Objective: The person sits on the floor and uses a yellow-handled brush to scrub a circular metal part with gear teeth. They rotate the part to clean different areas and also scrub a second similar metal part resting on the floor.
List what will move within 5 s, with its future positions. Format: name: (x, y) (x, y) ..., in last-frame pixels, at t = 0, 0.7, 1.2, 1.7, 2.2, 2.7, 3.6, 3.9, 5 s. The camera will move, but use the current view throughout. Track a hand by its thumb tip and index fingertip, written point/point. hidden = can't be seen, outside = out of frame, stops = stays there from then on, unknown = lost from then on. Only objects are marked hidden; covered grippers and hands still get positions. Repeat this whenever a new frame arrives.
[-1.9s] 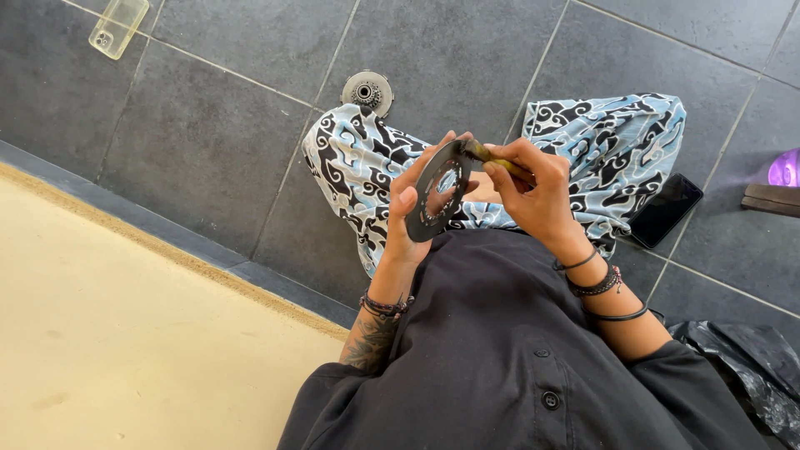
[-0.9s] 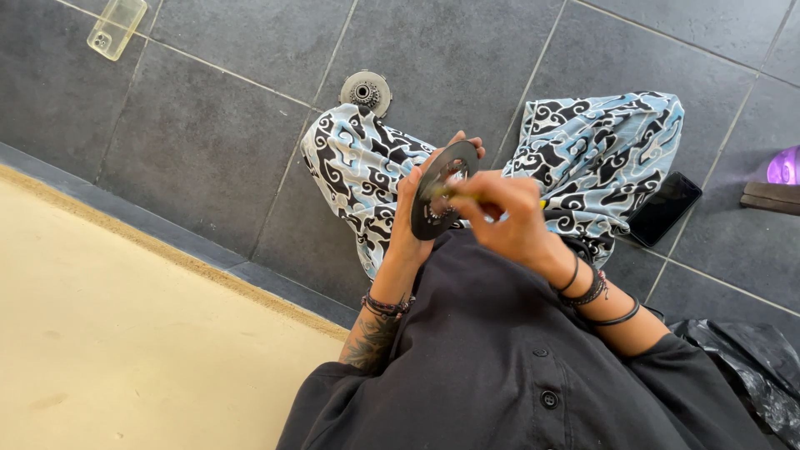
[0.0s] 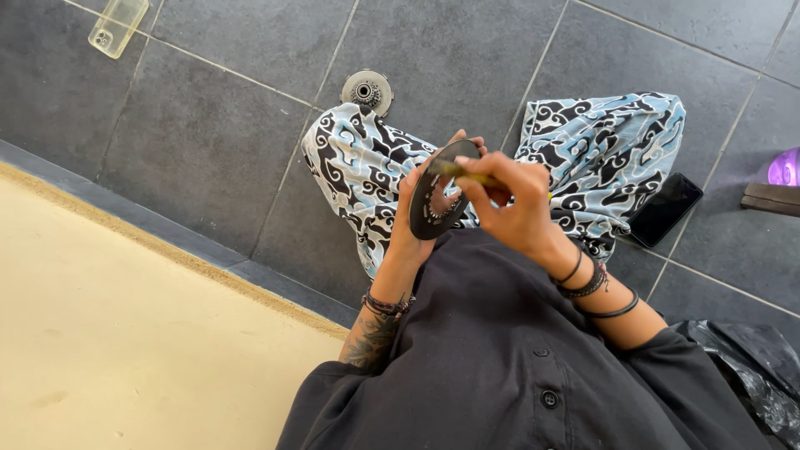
toothed metal ring plate: (444, 189) (435, 185) (438, 186) (433, 183) (418, 183) (411, 183) (451, 186) (428, 178) (439, 180)
yellow-handled brush: (482, 180) (461, 215) (473, 190) (459, 210) (484, 217) (488, 223) (496, 211) (479, 209) (470, 203)
left hand: (414, 164)/(458, 135) (409, 158)/(450, 130) (405, 158)/(448, 131) (399, 157)/(444, 120) (371, 164)/(422, 124) (360, 177)/(414, 119) (412, 163)/(437, 124) (388, 155)/(432, 117) (400, 160)/(428, 115)
right hand: (451, 187)/(456, 180) (432, 211)/(433, 207) (446, 196)/(443, 185) (433, 215)/(432, 206) (461, 221)/(455, 210) (461, 224)/(459, 215) (454, 212)/(471, 204) (462, 210)/(456, 179) (447, 205)/(445, 199)

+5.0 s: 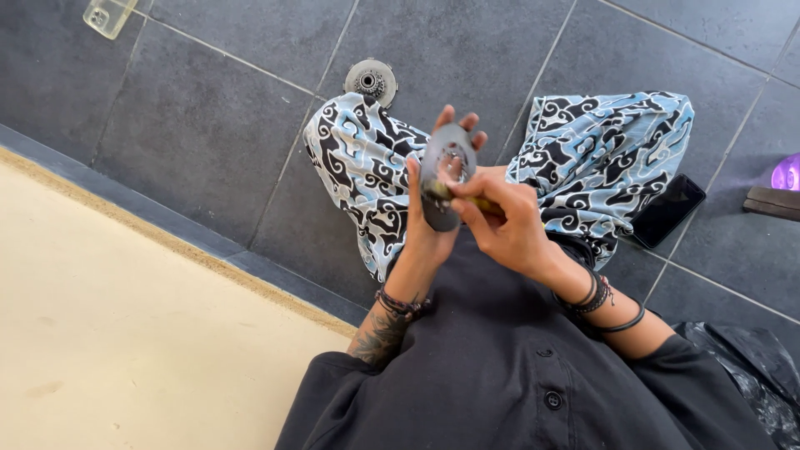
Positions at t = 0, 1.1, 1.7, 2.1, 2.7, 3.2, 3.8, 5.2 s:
toothed metal ring plate: (448, 176) (455, 188) (448, 184) (450, 187) (459, 168) (445, 189) (445, 191) (412, 162)
yellow-handled brush: (479, 201) (485, 195) (507, 152) (503, 148) (537, 121) (517, 140) (522, 133) (492, 161)
left hand: (409, 155)/(438, 109) (429, 168)/(467, 114) (427, 172)/(458, 110) (439, 205)/(471, 123) (449, 204)/(465, 120) (442, 207)/(463, 115) (441, 218)/(457, 115) (403, 204)/(405, 97)
right hand: (455, 202)/(453, 196) (462, 185)/(462, 181) (476, 153)/(474, 155) (473, 160)/(473, 159) (497, 132)/(503, 129) (491, 150)/(498, 143) (501, 139)/(507, 128) (466, 169)/(468, 168)

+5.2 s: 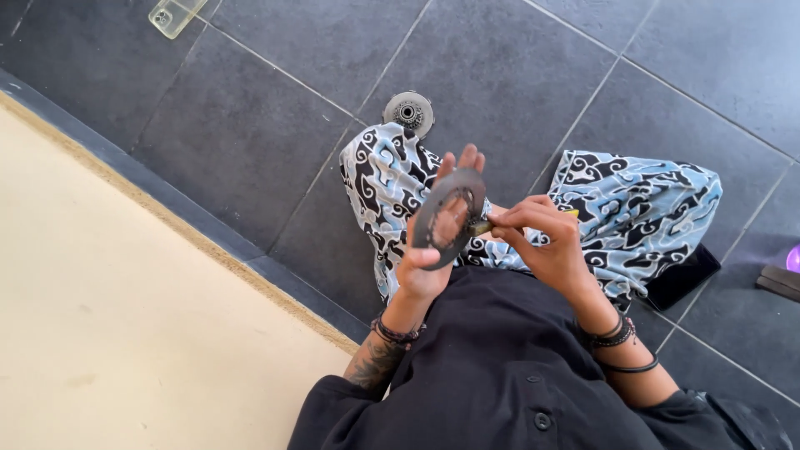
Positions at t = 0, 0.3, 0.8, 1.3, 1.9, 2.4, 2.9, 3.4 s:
toothed metal ring plate: (449, 219) (450, 203) (528, 167) (551, 157) (524, 156) (504, 146) (480, 132) (481, 99)
yellow-handled brush: (519, 221) (505, 219) (530, 212) (548, 199) (543, 194) (522, 206) (547, 171) (541, 179)
left hand: (436, 258)/(449, 157) (443, 233)/(447, 147) (534, 184)/(530, 116) (551, 196)/(551, 99) (515, 197)/(522, 103) (495, 176)/(495, 91) (460, 115)/(470, 116) (468, 85)/(472, 75)
right hand: (492, 224)/(495, 224) (489, 216)/(487, 209) (528, 213)/(525, 214) (541, 204)/(541, 198) (533, 195)/(534, 190) (514, 207)/(515, 204) (549, 152)/(557, 139) (543, 156)/(546, 149)

